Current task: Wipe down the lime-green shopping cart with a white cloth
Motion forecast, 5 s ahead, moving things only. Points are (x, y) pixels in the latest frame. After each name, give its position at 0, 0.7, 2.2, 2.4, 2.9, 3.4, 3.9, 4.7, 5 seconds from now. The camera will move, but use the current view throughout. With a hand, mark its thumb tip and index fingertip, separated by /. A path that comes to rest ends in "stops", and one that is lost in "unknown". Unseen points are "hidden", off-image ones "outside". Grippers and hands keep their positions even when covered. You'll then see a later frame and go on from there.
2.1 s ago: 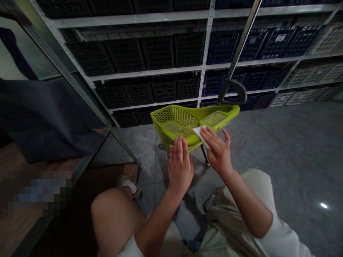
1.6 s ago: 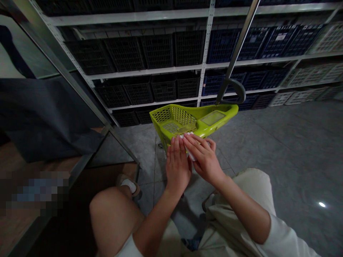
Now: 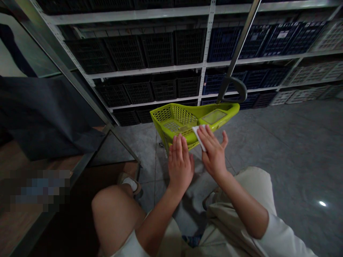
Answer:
white cloth: (199, 135) (200, 133) (187, 142) (203, 130) (189, 138) (189, 142) (209, 128) (190, 141) (198, 135)
right hand: (205, 147)/(196, 130) (207, 145)/(195, 130) (197, 154)/(185, 139) (212, 145)/(200, 127) (203, 151)/(189, 138) (198, 154)/(186, 138) (214, 142)/(204, 125) (199, 153)/(186, 137) (209, 146)/(196, 131)

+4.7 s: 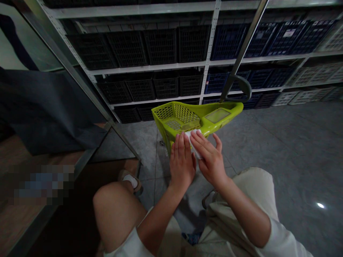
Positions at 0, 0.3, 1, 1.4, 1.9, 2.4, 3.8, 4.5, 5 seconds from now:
white cloth: (192, 140) (201, 133) (206, 129) (191, 139) (198, 135) (204, 130) (202, 133) (192, 138) (192, 138)
right hand: (202, 152)/(189, 136) (212, 145)/(199, 130) (216, 143)/(205, 127) (200, 154)/(187, 138) (207, 149)/(196, 132) (214, 142)/(201, 126) (210, 146)/(200, 128) (202, 153)/(189, 135) (204, 151)/(191, 133)

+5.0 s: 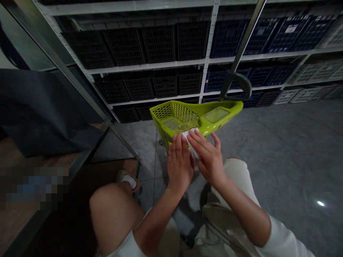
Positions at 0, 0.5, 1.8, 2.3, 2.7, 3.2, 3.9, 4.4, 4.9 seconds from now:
white cloth: (189, 139) (193, 136) (206, 128) (201, 131) (204, 127) (199, 132) (187, 140) (205, 128) (202, 130)
right hand: (202, 152)/(188, 134) (204, 150)/(192, 132) (212, 145)/(202, 126) (208, 147)/(197, 128) (210, 144)/(199, 126) (208, 148)/(196, 130) (194, 155)/(182, 140) (211, 144)/(202, 125) (211, 145)/(201, 129)

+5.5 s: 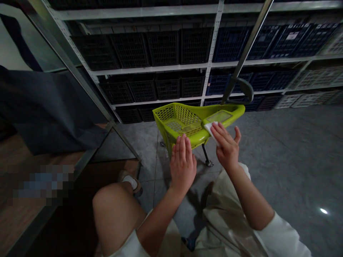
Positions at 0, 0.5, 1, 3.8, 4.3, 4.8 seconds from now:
white cloth: (210, 128) (213, 130) (209, 131) (204, 135) stops
right hand: (217, 144)/(208, 129) (217, 145)/(208, 129) (216, 145)/(207, 130) (213, 144)/(201, 133) stops

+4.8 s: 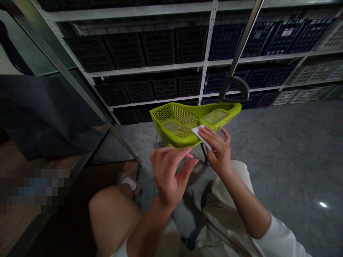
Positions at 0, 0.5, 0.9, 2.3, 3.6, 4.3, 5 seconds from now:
white cloth: (199, 133) (194, 138) (191, 141) (206, 128) (205, 127) (196, 132) (188, 137)
left hand: (193, 158)/(190, 143) (190, 155)/(191, 135) (187, 155)/(186, 137) stops
right hand: (209, 144)/(197, 133) (207, 151)/(193, 136) (202, 154)/(190, 138) (211, 145)/(201, 127) (210, 145)/(199, 125) (204, 151)/(189, 132) (201, 153)/(189, 135)

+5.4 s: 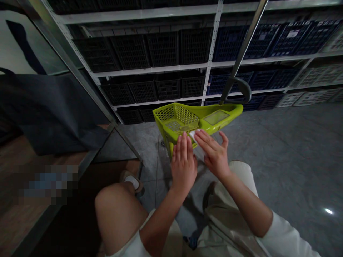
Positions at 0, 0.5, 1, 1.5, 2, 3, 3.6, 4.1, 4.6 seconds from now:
lime-green shopping cart: (191, 122) (191, 123) (193, 124) (185, 129) (182, 127) stops
white cloth: (195, 135) (206, 127) (221, 125) (205, 134) (188, 138) (215, 130) (194, 135) (193, 136) (207, 130)
left hand: (192, 154)/(189, 136) (189, 153)/(186, 135) (184, 148)/(179, 138) (190, 154)/(179, 133) (184, 153)/(183, 135) (187, 151)/(182, 133) stops
right hand: (207, 151)/(195, 134) (217, 143)/(206, 125) (227, 136)/(219, 119) (214, 148)/(204, 129) (194, 153)/(189, 138) (213, 142)/(211, 125) (203, 149)/(197, 135) (202, 148)/(195, 136) (211, 145)/(206, 130)

